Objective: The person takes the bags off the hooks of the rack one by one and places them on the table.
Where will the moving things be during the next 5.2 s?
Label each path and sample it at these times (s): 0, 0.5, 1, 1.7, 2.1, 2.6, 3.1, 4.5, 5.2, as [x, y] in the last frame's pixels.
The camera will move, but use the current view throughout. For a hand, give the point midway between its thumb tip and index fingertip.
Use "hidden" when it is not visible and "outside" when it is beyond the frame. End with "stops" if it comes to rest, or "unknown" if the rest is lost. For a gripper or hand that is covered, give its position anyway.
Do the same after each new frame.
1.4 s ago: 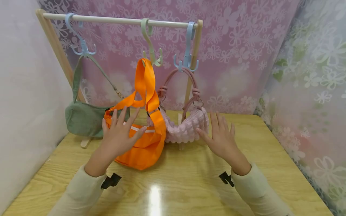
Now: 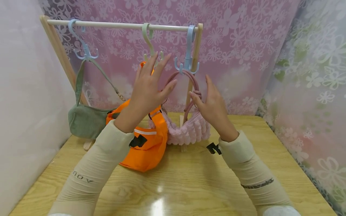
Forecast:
pink puffy handbag: [186, 132] [186, 132] [186, 132] [186, 132] [186, 132] [188, 132] [188, 131] [191, 129] [193, 126]
left hand: [177, 69] [190, 36] [197, 22] [199, 31] stops
right hand: [201, 84] [202, 81] [200, 82] [198, 83] [197, 83] [197, 87] [197, 87] [200, 75] [204, 68]

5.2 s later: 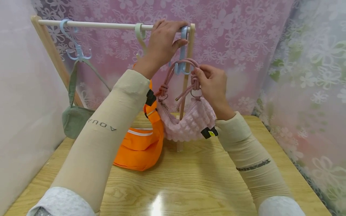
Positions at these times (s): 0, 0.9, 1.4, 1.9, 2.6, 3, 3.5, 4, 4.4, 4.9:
pink puffy handbag: [187, 127] [188, 125] [189, 124] [191, 123] [199, 129] [202, 135] [203, 138] [204, 136] [204, 136] [204, 140]
right hand: [198, 68] [204, 62] [204, 57] [209, 54] [224, 59] [227, 69] [229, 72] [228, 69] [227, 71] [229, 74]

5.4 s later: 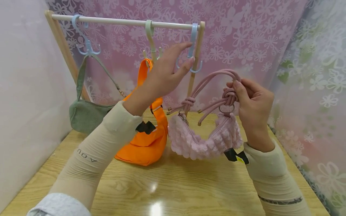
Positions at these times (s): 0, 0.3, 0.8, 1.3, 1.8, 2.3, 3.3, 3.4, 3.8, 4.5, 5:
pink puffy handbag: [205, 145] [208, 149] [210, 153] [211, 157] [210, 158] [211, 159] [231, 168] [233, 168] [234, 170] [231, 165] [227, 156]
left hand: [197, 53] [197, 82] [198, 109] [202, 117] [204, 122] [205, 123] [222, 130] [225, 131] [229, 136] [219, 127] [212, 127]
right hand: [237, 80] [240, 84] [240, 91] [242, 98] [245, 102] [249, 104] [278, 109] [280, 110] [276, 116] [252, 115] [240, 117]

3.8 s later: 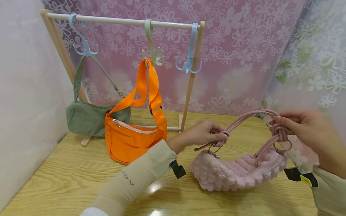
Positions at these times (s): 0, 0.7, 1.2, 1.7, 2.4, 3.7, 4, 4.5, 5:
pink puffy handbag: [237, 173] [232, 167] [228, 157] [223, 157] [221, 160] [230, 161] stops
left hand: [230, 137] [219, 127] [212, 127] [208, 131] [205, 136] [225, 126] [214, 127] [195, 127] [165, 110]
right hand: [276, 117] [252, 115] [239, 117] [236, 126] [233, 127] [243, 104] [235, 107] [206, 119] [181, 115]

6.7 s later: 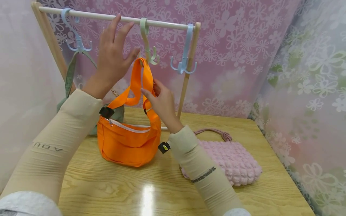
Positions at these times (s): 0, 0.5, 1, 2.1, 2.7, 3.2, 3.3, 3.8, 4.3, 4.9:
orange shoulder bag: [129, 142] [129, 142] [128, 141] [129, 142] [130, 141] [133, 138] [133, 138] [137, 137] [158, 142] [168, 147]
left hand: [139, 35] [141, 15] [149, 25] [153, 25] stops
right hand: [149, 84] [146, 87] [148, 86] [155, 90] [155, 81] [158, 69] [158, 67] [162, 60] [169, 53] [181, 53]

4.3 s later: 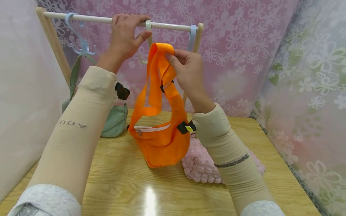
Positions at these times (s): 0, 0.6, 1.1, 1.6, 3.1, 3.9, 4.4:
orange shoulder bag: [162, 142] [171, 145] [179, 156] [175, 154] [170, 156] [164, 153] [154, 157]
left hand: [155, 26] [155, 25] [151, 27] [147, 72] [150, 121] [137, 108] [125, 106]
right hand: [169, 53] [182, 53] [189, 52] [194, 54] [209, 70] [211, 90] [206, 102]

